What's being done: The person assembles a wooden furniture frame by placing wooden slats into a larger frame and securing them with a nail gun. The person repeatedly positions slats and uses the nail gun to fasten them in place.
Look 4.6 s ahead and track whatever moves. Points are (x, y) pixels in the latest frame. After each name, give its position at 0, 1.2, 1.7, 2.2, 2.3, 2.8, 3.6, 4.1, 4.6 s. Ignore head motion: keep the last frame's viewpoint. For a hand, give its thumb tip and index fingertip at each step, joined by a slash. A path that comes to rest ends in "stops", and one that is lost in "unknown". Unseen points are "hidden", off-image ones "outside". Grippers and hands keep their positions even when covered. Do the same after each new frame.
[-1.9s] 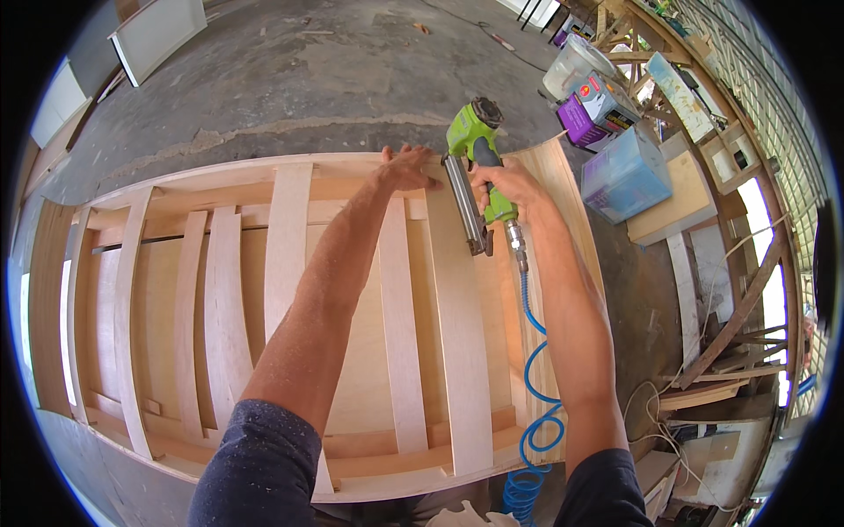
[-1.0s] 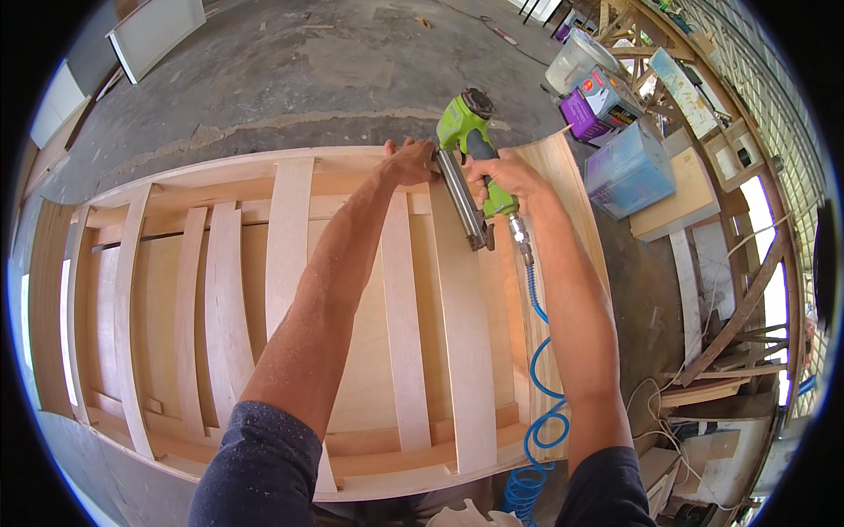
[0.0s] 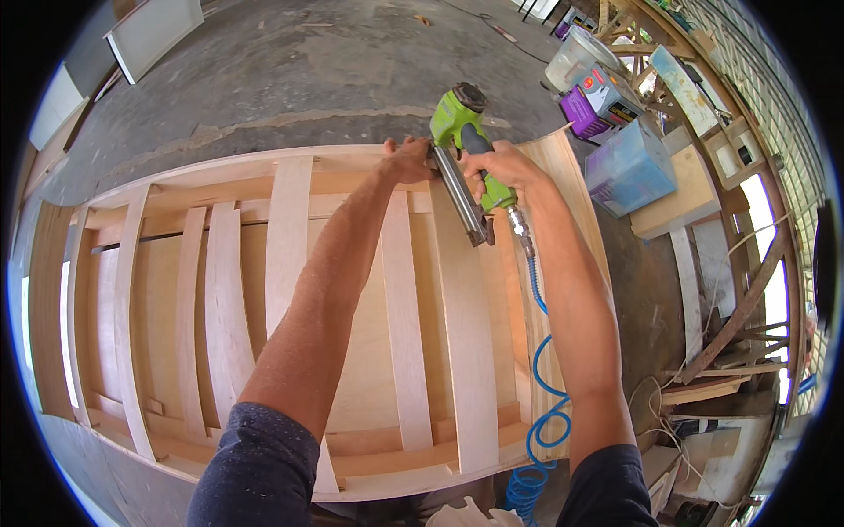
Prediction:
green pneumatic nail gun: (468, 155) (477, 521) stops
left hand: (435, 182)/(434, 149) (438, 453)/(444, 417) (290, 477)/(271, 453) (283, 469)/(273, 454) (284, 468)/(273, 454) (300, 472)/(283, 454) outside unknown
right hand: (468, 169)/(467, 164) outside outside (509, 490)/(514, 490) (522, 487)/(527, 481) (451, 514)/(481, 497) outside outside outside

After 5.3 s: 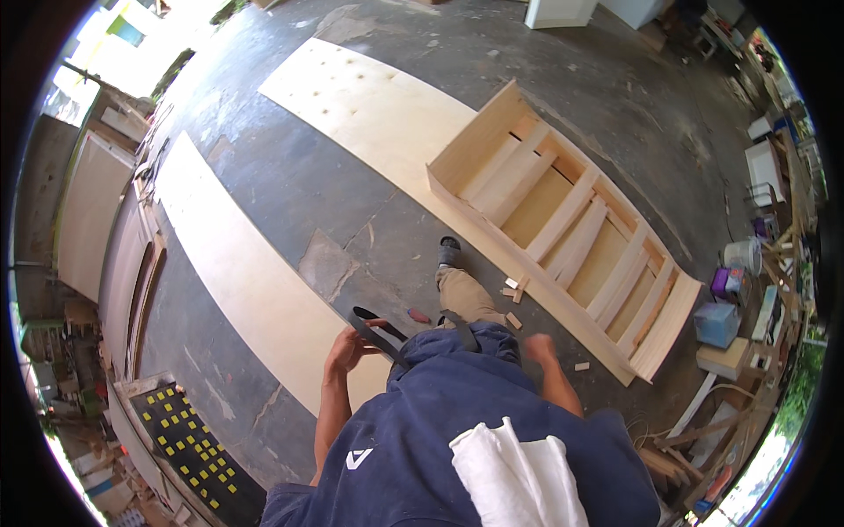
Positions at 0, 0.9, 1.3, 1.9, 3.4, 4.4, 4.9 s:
left hand: (365, 318)/(384, 322) (310, 261)/(313, 262) (282, 165)/(283, 169) (347, 179)/(350, 180) (325, 173)/(326, 176) (341, 196)/(339, 200) (351, 221)/(348, 223)
right hand: (529, 340)/(528, 345) (471, 218)/(470, 223) (402, 266)/(400, 271) (385, 268)/(388, 278) (375, 281)/(375, 286) (343, 330)/(340, 331) (352, 362)/(350, 361)

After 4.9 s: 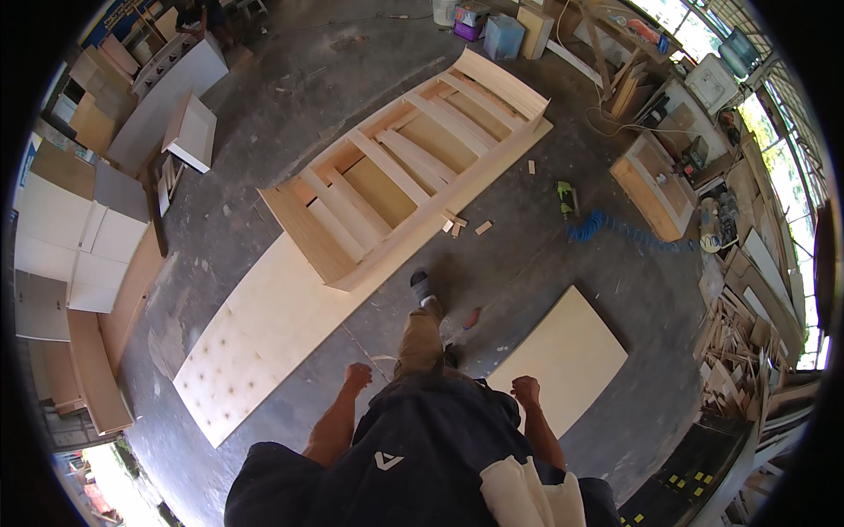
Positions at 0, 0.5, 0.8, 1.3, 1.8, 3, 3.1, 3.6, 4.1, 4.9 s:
bundle of long wooden slats: (415, 159) (415, 159) (415, 159) (415, 159) (408, 163) (459, 147) (480, 145) (555, 177) (540, 166) (538, 169)
left hand: (368, 368)/(370, 371) (406, 307)/(405, 307) (457, 246)/(457, 249) (469, 236)/(467, 239) (468, 226)/(466, 228) (471, 243)/(458, 244) (466, 236)/(447, 243) (436, 225)/(431, 242) (469, 227)/(450, 228) (471, 220)/(456, 225)
right hand: (512, 380)/(510, 383) (520, 285)/(521, 289) (489, 196)/(492, 195) (420, 191)/(424, 183) (421, 186)/(424, 170) (494, 170)/(493, 151) (519, 182)/(522, 161) (548, 201)/(564, 201) (529, 167)/(540, 175) (527, 169)/(544, 171)

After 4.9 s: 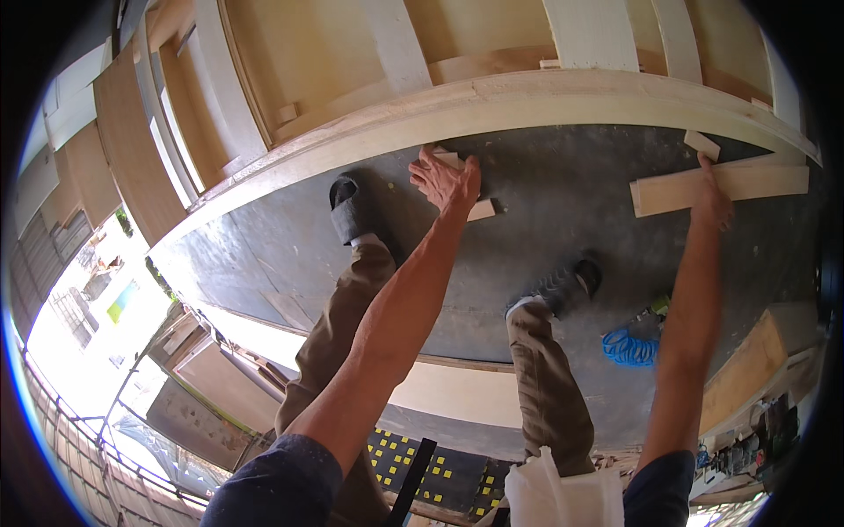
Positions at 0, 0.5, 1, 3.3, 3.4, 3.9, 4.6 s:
bundle of long wooden slats: (719, 184) (700, 177) (700, 177) (700, 177) (700, 177) (721, 162) (689, 180)
bunch of small wooden blocks: (447, 162) (445, 186) (411, 197) (702, 294) (704, 297) (666, 351) (642, 357)
left hand: (470, 160)/(425, 148) (467, 189)/(450, 169) (426, 218)/(425, 191) (703, 305)/(705, 266) (708, 303)/(708, 266) (687, 181)/(701, 128) (648, 214)/(646, 175)
right hand: (702, 160)/(722, 199) (652, 119)/(686, 98) (304, 99)/(300, 80) (695, 293)/(693, 273) (697, 296)/(695, 276) (665, 357)/(665, 338) (640, 365)/(641, 347)

